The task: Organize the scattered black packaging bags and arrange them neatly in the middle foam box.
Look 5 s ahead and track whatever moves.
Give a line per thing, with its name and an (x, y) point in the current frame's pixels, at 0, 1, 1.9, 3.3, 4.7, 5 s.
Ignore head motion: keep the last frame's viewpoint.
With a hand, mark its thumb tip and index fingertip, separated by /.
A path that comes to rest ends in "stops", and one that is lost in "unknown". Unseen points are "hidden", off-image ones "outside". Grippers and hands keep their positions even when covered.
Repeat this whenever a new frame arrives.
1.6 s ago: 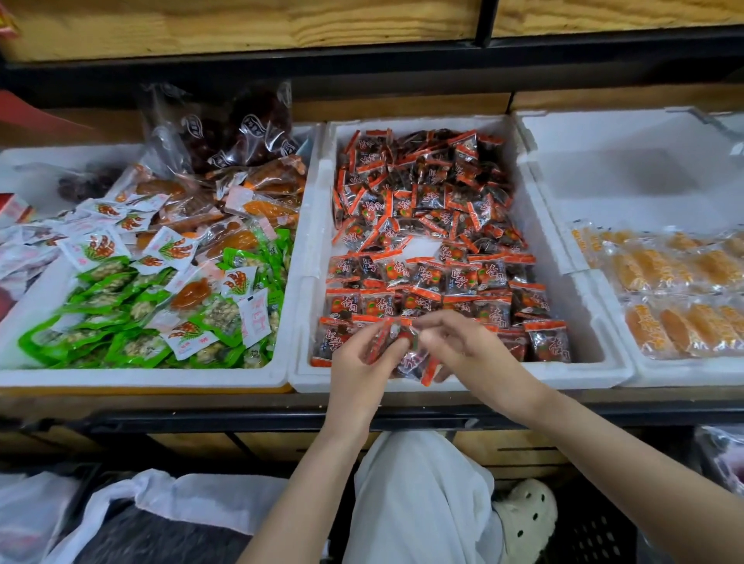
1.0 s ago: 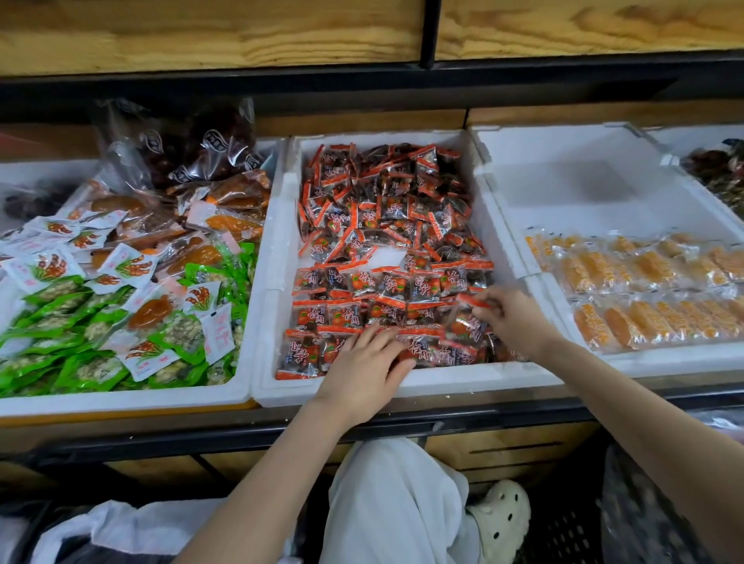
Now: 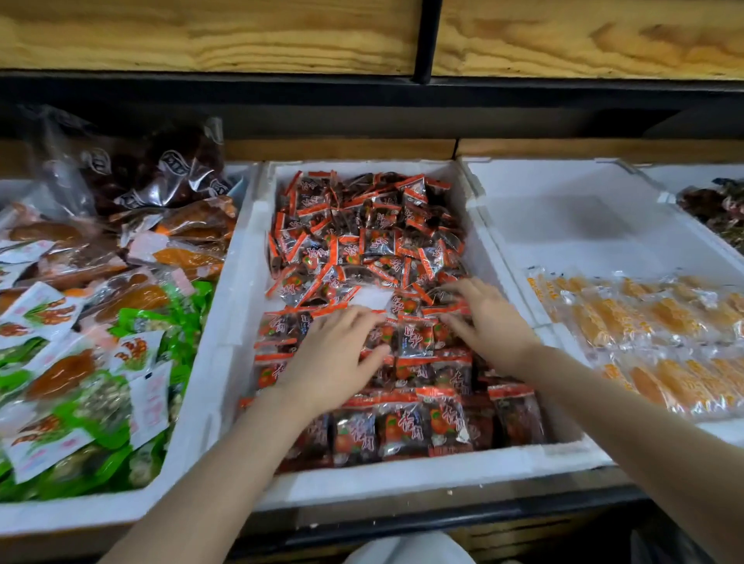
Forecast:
black snack packet with orange edges: hidden (451, 255) (445, 231) (480, 290) (512, 386) (512, 395)
bunch of black snack packets: hidden (354, 252) (383, 292) (425, 319) (412, 394) (404, 404)
left hand: (390, 339)/(387, 306) (370, 278)/(364, 255) (385, 273)/(379, 277) (436, 308)/(437, 277) (437, 386)/(421, 348) (432, 397)/(417, 361)
right hand: (439, 311)/(439, 283) (454, 271)/(450, 236) (427, 257)/(438, 223) (478, 296)/(475, 294) (516, 387)/(525, 348) (517, 387)/(481, 361)

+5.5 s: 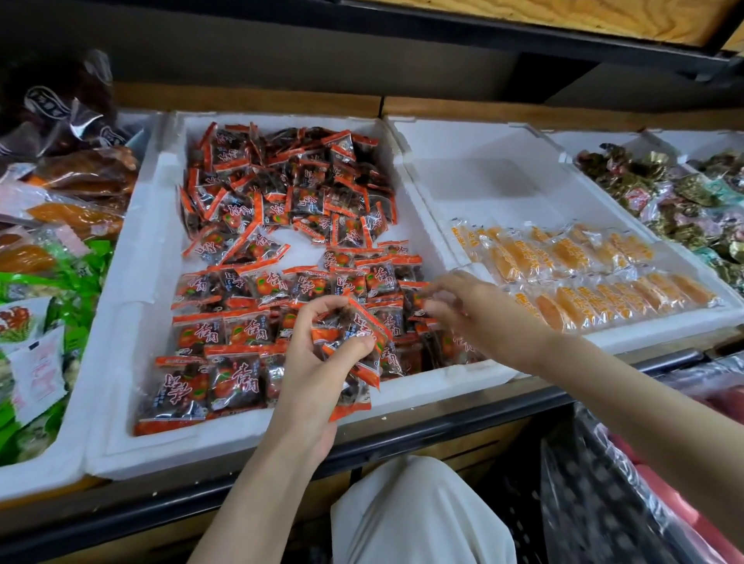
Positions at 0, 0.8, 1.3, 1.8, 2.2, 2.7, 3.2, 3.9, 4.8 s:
bunch of black snack packets: (352, 347) (350, 366) (312, 356) (320, 366) (314, 367) (320, 300) (393, 285) (382, 305) (386, 309)
black snack packet with orange edges: hidden (413, 371) (415, 344) (412, 354) stops
black snack packet with orange edges: hidden hidden hidden hidden (345, 309) (426, 281) (436, 261) (418, 297) (422, 300)
left hand: (376, 337)/(358, 299) (391, 340)/(367, 304) (342, 327)/(318, 292) (349, 337)/(321, 274) (352, 329)/(336, 270) (316, 269)/(320, 269) (406, 270)/(392, 265) (394, 313)/(390, 261) (395, 302)/(394, 261)
right hand: (420, 305)/(411, 292) (395, 354)/(389, 334) (406, 339)/(407, 321) (378, 312)/(372, 290) (353, 309)/(345, 311) (422, 287)/(424, 260) (427, 265)/(444, 254) (432, 270)/(434, 270) (416, 294)/(400, 269)

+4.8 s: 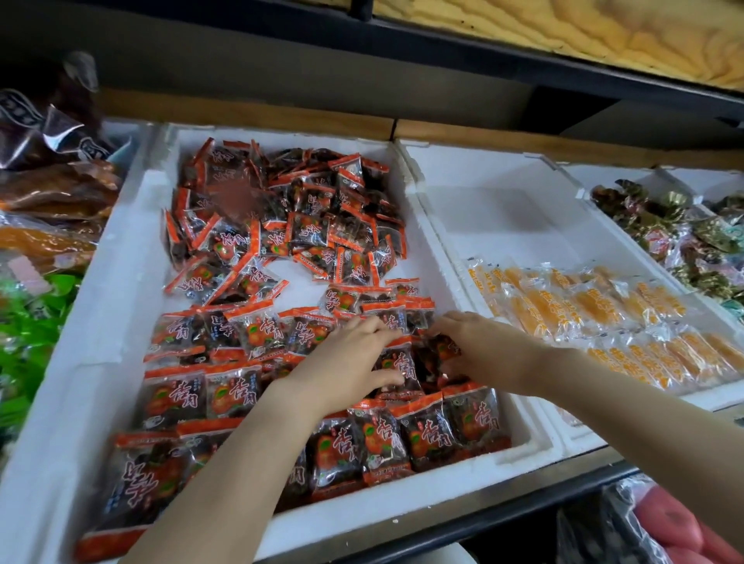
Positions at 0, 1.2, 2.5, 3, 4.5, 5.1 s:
black snack packet with orange edges: hidden (314, 249) (17, 351) (38, 362) (34, 347) (224, 314)
black snack packet with orange edges: hidden (381, 236) (185, 354) (188, 337) (182, 384) (183, 389)
left hand: (408, 362)/(407, 310) (317, 249)/(299, 234) outside/(3, 332) (27, 345)/(30, 332) (33, 308)/outside (185, 329)/(182, 290)
right hand: (433, 353)/(414, 320) (367, 233)/(380, 228) (169, 359)/(183, 354) (184, 330)/(179, 316) (157, 378)/(179, 358) (213, 311)/(221, 302)

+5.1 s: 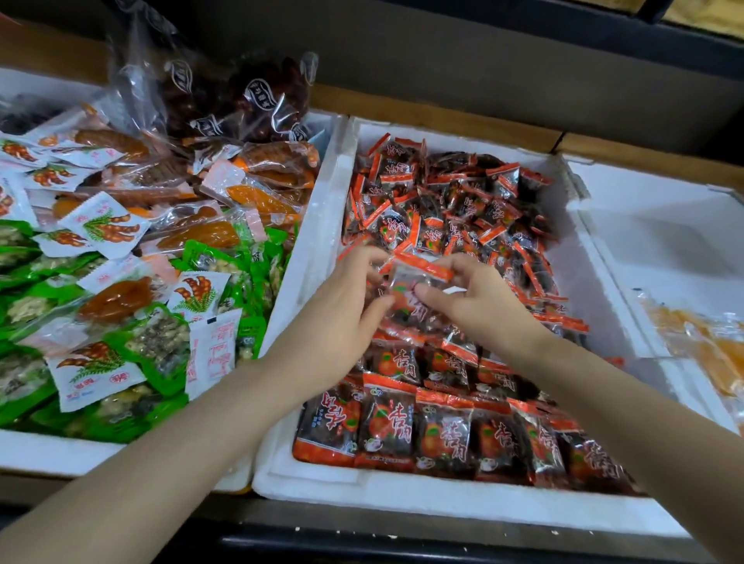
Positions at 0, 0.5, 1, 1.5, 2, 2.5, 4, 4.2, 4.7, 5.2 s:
black snack packet with orange edges: (412, 288) (393, 351) (396, 358) stops
black snack packet with orange edges: hidden hidden (394, 229) (399, 235) (442, 315) (442, 361) (454, 364) (457, 368) (440, 368) (438, 370)
black snack packet with orange edges: hidden hidden hidden (421, 256) (494, 307) (490, 356) (498, 367) (501, 368) (490, 369) (487, 372)
left hand: (394, 293)/(396, 258) (339, 384)/(345, 356) (394, 258)/(386, 230) (398, 265)/(394, 216) (464, 303)/(474, 262) (455, 349)/(464, 319) (467, 373)/(492, 348) (481, 379)/(478, 326) (438, 346)/(460, 329) (451, 293)/(457, 275)
right hand: (412, 283)/(417, 277) (391, 344)/(394, 321) (423, 267)/(430, 248) (408, 258)/(422, 260) (479, 304)/(484, 287) (483, 344)/(481, 327) (492, 351)/(490, 344) (509, 340)/(505, 341) (495, 339)/(483, 340) (488, 303)/(481, 278)

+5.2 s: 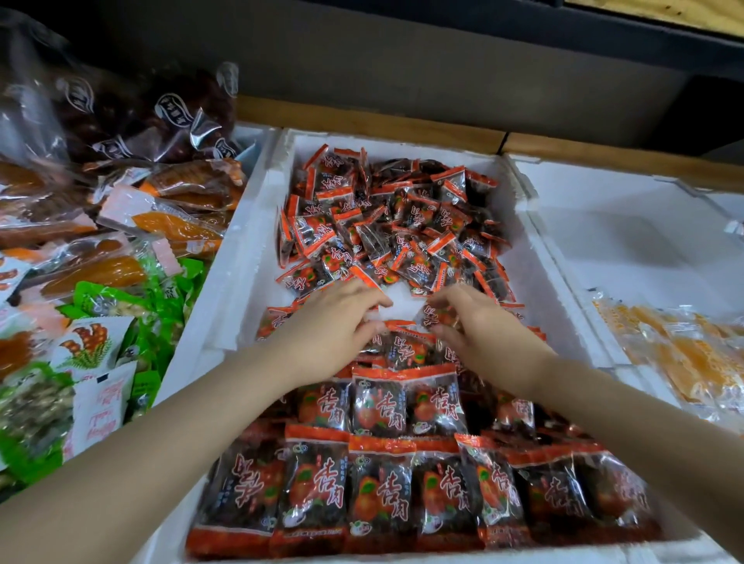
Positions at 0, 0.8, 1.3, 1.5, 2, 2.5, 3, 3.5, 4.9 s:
black snack packet with orange edges: hidden (383, 268) (404, 262) (417, 264) (412, 305) (427, 313) (397, 295) (400, 300) (405, 253)
black snack packet with orange edges: hidden (420, 243) (472, 280) (482, 297) (491, 324) (493, 360) (476, 359) (480, 375) (471, 395)
left hand: (387, 315)/(396, 292) (380, 275)/(375, 256) (410, 258)/(414, 256) (420, 255)/(423, 260) (463, 309)/(408, 283) (463, 334)/(443, 310) (411, 288)/(397, 301) (414, 293)/(389, 322) (415, 246)/(408, 249)
right hand: (430, 321)/(423, 294) (398, 259)/(424, 222) (445, 291)/(456, 277) (462, 322)/(462, 289) (481, 319)/(486, 311) (476, 393)/(473, 353) (465, 355)/(477, 351) (475, 376)/(471, 342) (471, 298)/(484, 264)

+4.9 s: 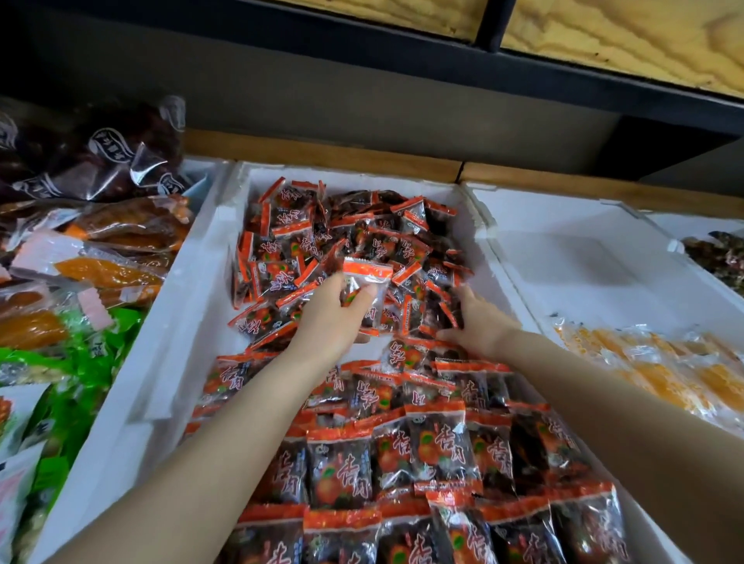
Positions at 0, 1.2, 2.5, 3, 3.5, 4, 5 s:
black snack packet with orange edges: (365, 291) (275, 331) (213, 281) (212, 283) (226, 288) (185, 275) (229, 293)
black snack packet with orange edges: (436, 309) (317, 315) (234, 303) (234, 301) (253, 312) (246, 334) (268, 385)
left hand: (374, 283)/(369, 285) (290, 297)/(292, 307) (249, 287)/(222, 272) (248, 287)/(220, 271) (258, 295)/(243, 279) (183, 267)/(178, 253) (220, 279)/(221, 273)
right hand: (438, 331)/(449, 294) (329, 298)/(339, 299) (335, 355)/(324, 366) (277, 371)/(270, 342) (270, 297)/(276, 278) (260, 326)/(272, 328) (278, 281)/(264, 290)

